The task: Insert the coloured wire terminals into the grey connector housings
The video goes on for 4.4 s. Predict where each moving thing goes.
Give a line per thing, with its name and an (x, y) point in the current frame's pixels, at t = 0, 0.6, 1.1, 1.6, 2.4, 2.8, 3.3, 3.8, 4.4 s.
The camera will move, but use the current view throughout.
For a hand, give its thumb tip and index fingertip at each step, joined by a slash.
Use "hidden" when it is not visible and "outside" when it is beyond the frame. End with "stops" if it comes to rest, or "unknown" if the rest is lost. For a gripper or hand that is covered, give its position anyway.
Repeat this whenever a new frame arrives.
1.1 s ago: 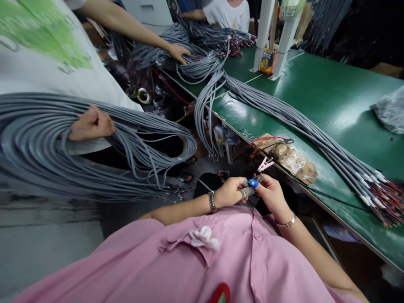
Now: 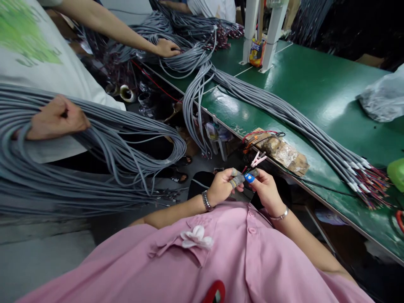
grey cable with coloured wire ends: (244, 175) (243, 177) (245, 184) (244, 183) (249, 176) (250, 175) (250, 179) (249, 176) (248, 176)
right hand: (247, 177)/(248, 180) (259, 173)/(252, 176) (250, 176)/(246, 174) (250, 173)/(248, 174) (267, 155)/(255, 158) (265, 154)/(256, 158) (266, 155)/(256, 159) (267, 154)/(253, 156) (268, 153)/(257, 159)

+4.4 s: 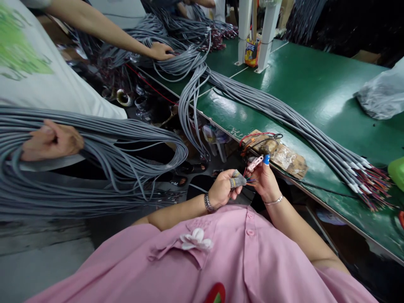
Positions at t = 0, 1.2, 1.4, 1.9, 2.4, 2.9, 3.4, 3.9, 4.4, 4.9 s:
left hand: (245, 179)/(241, 183) (243, 180)/(240, 184) (241, 177)/(238, 181) (244, 177)/(242, 180) (240, 175)/(236, 180) (243, 175)/(240, 178) (240, 177)/(236, 178) (248, 190)/(242, 190) (245, 184)/(241, 189) (242, 180)/(240, 185)
right hand: (266, 156)/(255, 162) (264, 158)/(255, 163) (263, 159)/(255, 163) (264, 159)/(255, 161) (266, 160)/(256, 164) (264, 158)/(255, 160) (266, 162)/(251, 166) (245, 183)/(244, 183) (247, 182)/(245, 179) (244, 178)/(246, 181)

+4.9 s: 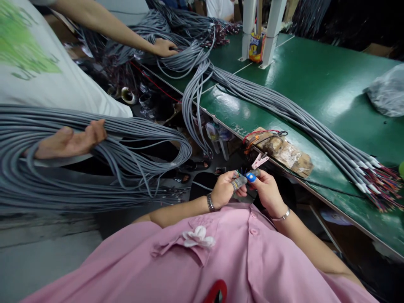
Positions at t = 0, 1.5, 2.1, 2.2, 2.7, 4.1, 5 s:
grey cable with coloured wire ends: (245, 177) (247, 180) (253, 178) (253, 178) (250, 176) (250, 172) (248, 171)
right hand: (248, 176)/(250, 179) (269, 165)/(259, 169) (268, 156)/(259, 161) (270, 155)/(258, 162) (270, 157)/(260, 163) (267, 155)/(257, 157) (267, 158)/(259, 159)

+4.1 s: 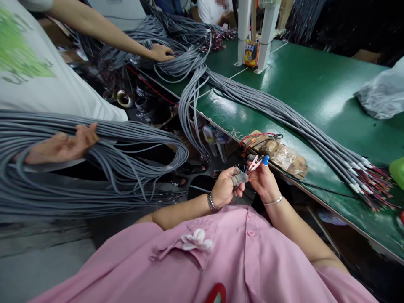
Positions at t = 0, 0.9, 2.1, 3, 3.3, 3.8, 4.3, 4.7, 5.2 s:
right hand: (263, 158)/(253, 160) (263, 160)/(255, 161) (262, 157)/(256, 161) (264, 160)/(258, 167) (264, 158)/(256, 163) (266, 158)/(256, 162) (265, 158)/(255, 162) (259, 166)/(250, 169) (249, 177)/(249, 177)

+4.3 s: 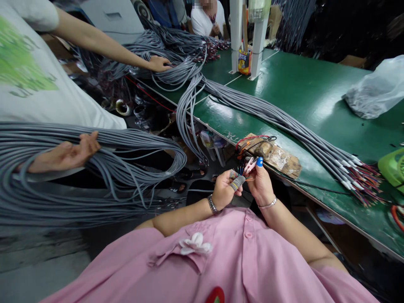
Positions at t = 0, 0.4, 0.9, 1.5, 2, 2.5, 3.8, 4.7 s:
left hand: (245, 178)/(240, 181) (241, 178)/(237, 181) (240, 181)/(236, 185) (237, 181)/(235, 184) (242, 177)/(239, 181) (242, 179)/(238, 183) (242, 175)/(237, 178) (237, 177)/(233, 176)
right hand: (260, 159)/(251, 163) (254, 167)/(246, 171) (245, 178)/(245, 178) (249, 175)/(245, 176) (257, 162)/(250, 165) (261, 162)/(250, 167) (256, 160)/(251, 163) (261, 162)/(251, 166)

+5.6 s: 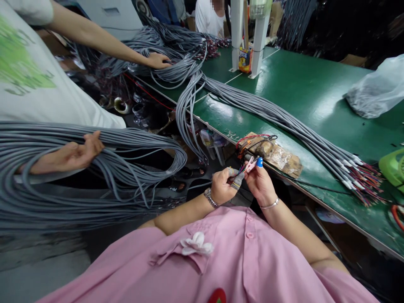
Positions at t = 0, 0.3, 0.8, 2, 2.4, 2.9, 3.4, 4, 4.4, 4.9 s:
grey cable with coloured wire ends: (241, 170) (239, 170) (240, 169) (240, 170) (241, 170) (232, 172) (239, 182) (241, 172) (243, 173) (239, 175)
left hand: (241, 178)/(239, 176) (239, 177)/(236, 177) (243, 173)/(237, 175) (243, 176)/(238, 177) (243, 176)/(238, 178) (233, 177)/(230, 179) (245, 190)/(239, 190) (243, 177)/(239, 179) (246, 177)/(242, 181) (241, 179)/(236, 182)
right hand: (257, 159)/(252, 162) (260, 159)/(252, 162) (258, 159)/(251, 162) (258, 158)/(252, 162) (261, 158)/(253, 163) (256, 172)/(248, 173) (243, 182)/(244, 183) (260, 162)/(250, 167) (258, 161)/(252, 167) (267, 164)/(257, 170)

